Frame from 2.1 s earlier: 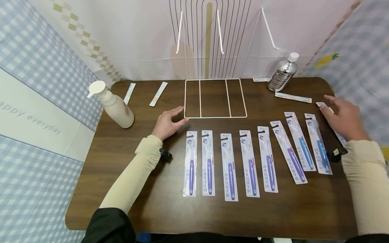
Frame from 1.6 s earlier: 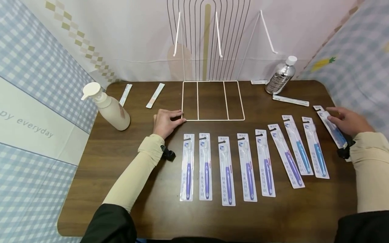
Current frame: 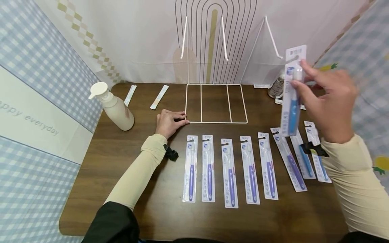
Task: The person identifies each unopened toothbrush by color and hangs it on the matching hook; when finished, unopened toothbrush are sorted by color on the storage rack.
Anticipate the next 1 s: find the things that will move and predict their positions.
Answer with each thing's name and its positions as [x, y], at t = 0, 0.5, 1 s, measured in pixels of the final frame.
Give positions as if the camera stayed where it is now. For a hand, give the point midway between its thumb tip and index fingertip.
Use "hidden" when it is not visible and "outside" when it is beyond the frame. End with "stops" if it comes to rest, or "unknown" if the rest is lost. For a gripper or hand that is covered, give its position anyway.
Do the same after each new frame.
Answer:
blue toothbrush in blister pack: [293, 91] [269, 90] [256, 54]
right hand: [300, 72] [279, 67] [266, 41]

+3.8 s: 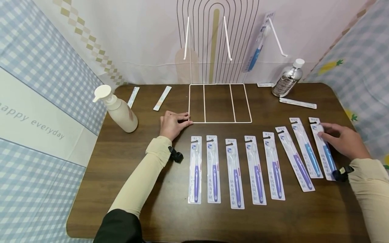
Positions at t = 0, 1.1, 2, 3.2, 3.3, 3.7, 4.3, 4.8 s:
blue toothbrush in blister pack: [323, 148] [299, 87] [263, 57] [260, 46] stops
right hand: [321, 129] [304, 69] [272, 43] [275, 45] [278, 56] [302, 108] [302, 129] [302, 127]

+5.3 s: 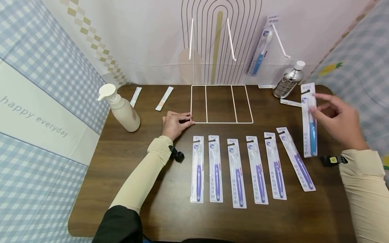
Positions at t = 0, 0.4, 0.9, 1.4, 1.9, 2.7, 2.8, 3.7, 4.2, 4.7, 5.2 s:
blue toothbrush in blister pack: [309, 120] [297, 93] [279, 85] [273, 84] [266, 58] [265, 49] stops
purple toothbrush in blister pack: [296, 159] [296, 159] [296, 159] [296, 159] [296, 159] [296, 159] [296, 159] [296, 159] [297, 159] [297, 157] [303, 122]
right hand: [313, 103] [305, 77] [291, 70] [285, 71] [276, 46] [283, 44] [291, 50] [293, 136] [290, 138] [292, 136] [306, 104]

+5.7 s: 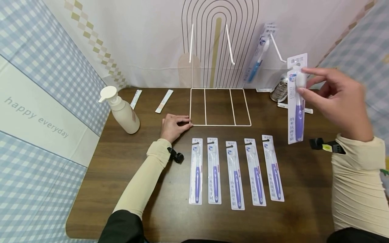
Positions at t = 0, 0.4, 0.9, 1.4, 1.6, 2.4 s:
purple toothbrush in blister pack: [297, 99] [286, 96] [262, 96] [236, 94] [232, 91] [221, 59]
right hand: [303, 81] [292, 80] [268, 80] [242, 78] [237, 75] [229, 44]

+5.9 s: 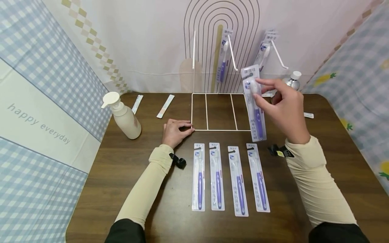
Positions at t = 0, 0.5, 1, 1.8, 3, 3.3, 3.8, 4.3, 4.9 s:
purple toothbrush in blister pack: [254, 103] [241, 97] [227, 76] [225, 62] stops
purple toothbrush in blister pack: [258, 178] [258, 178] [258, 178] [258, 178] [258, 178] [258, 178] [258, 178] [261, 173] [250, 119]
right hand: [257, 88] [243, 80] [234, 63] [232, 51] [259, 149] [257, 153] [256, 156] [259, 150] [253, 103]

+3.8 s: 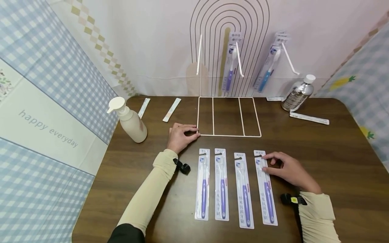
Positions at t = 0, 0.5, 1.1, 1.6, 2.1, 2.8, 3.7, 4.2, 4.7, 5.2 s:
purple toothbrush in blister pack: [266, 188] [268, 182] [256, 127] [242, 106] [237, 103] [234, 76] [232, 65] stops
right hand: [264, 164] [267, 158] [260, 109] [248, 88] [242, 86] [238, 63] [245, 78] [251, 133] [247, 156] [244, 164]

